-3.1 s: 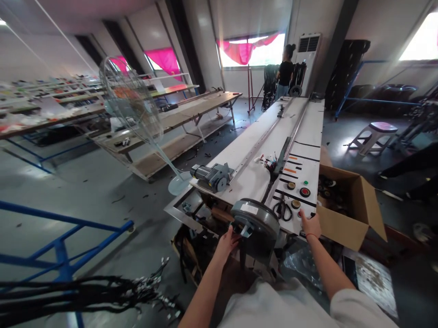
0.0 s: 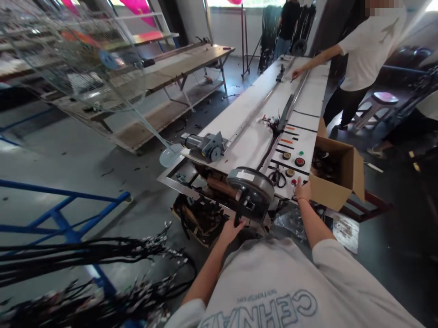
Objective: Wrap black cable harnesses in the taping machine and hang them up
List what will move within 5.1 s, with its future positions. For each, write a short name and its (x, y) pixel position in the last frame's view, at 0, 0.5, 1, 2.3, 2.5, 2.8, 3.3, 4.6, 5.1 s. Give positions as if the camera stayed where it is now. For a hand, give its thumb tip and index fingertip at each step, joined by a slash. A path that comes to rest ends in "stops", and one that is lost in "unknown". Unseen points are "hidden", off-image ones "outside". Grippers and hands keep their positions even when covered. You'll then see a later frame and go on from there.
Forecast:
black-handled scissors: (277, 176) (277, 176) (277, 176) (277, 176) (278, 178) (279, 182) (259, 219) (281, 184) (281, 184)
left hand: (244, 220)/(241, 225) (221, 251)/(221, 253) (229, 238)/(228, 239) (250, 198)/(247, 202) (250, 201)/(245, 200) (233, 190)/(229, 191) (228, 192)/(223, 190) (242, 216)/(239, 213) (244, 234)/(239, 247)

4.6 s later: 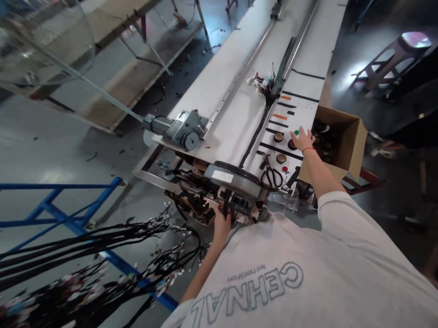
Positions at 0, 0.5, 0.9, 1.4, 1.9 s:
left hand: (229, 209)/(226, 204) (227, 234)/(224, 244) (221, 236)/(221, 240) (223, 213)/(227, 214) (209, 210)/(214, 209)
right hand: (291, 133)/(297, 130) (291, 136)/(297, 133) (290, 137)/(297, 133) (275, 146)/(276, 140) (225, 192)/(225, 189)

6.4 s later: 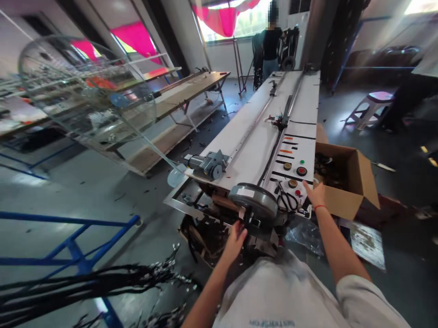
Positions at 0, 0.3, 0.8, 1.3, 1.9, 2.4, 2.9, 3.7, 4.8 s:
left hand: (244, 226)/(242, 223) (248, 237)/(250, 243) (251, 249)/(249, 256) (242, 256)/(241, 258) (240, 238)/(242, 243) (251, 243)/(250, 253) (238, 256)/(240, 264) (242, 234)/(244, 241) (230, 259)/(233, 268)
right hand: (302, 181)/(318, 182) (295, 189)/(310, 191) (295, 188)/(309, 192) (296, 189)/(309, 191) (296, 189)/(308, 192) (296, 189)/(308, 191) (300, 187)/(309, 191) (297, 190)/(309, 191) (296, 189)/(309, 191)

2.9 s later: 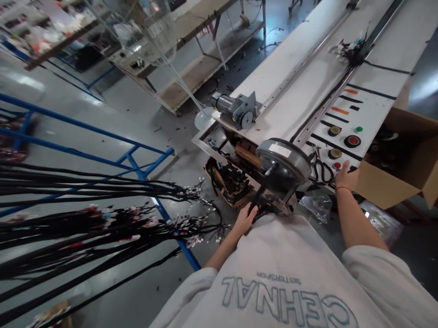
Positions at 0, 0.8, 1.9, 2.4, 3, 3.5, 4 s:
left hand: (257, 206)/(256, 212) (264, 190)/(264, 196) (249, 206)/(249, 212) (258, 195)/(258, 202) (270, 189)/(267, 189) (250, 214)/(248, 216) (241, 217)/(242, 218)

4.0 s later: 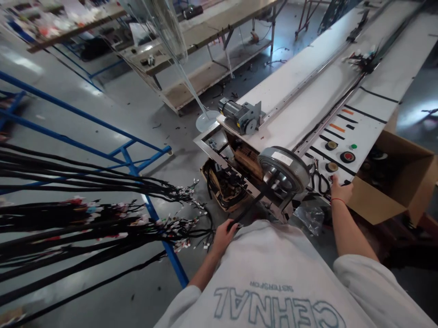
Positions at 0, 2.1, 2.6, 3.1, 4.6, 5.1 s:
left hand: (237, 222)/(237, 224) (248, 214)/(252, 219) (253, 204)/(259, 207) (266, 187)/(268, 194) (256, 204)/(257, 210) (262, 205)/(261, 211)

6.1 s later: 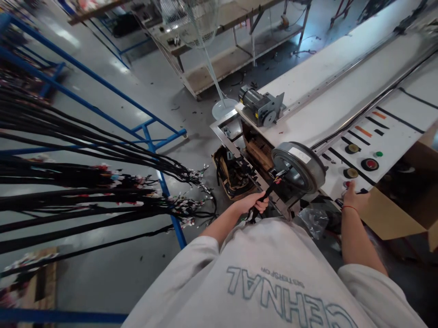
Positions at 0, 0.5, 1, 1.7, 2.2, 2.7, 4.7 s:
black cable harness: (322, 143) (322, 143) (323, 145) (324, 141) (339, 134) (335, 141) hidden
left hand: (269, 191)/(264, 203) (270, 190)/(266, 203) (271, 195)/(268, 207) (272, 185)/(266, 193) (275, 172)/(274, 179) (286, 183)/(282, 182) unknown

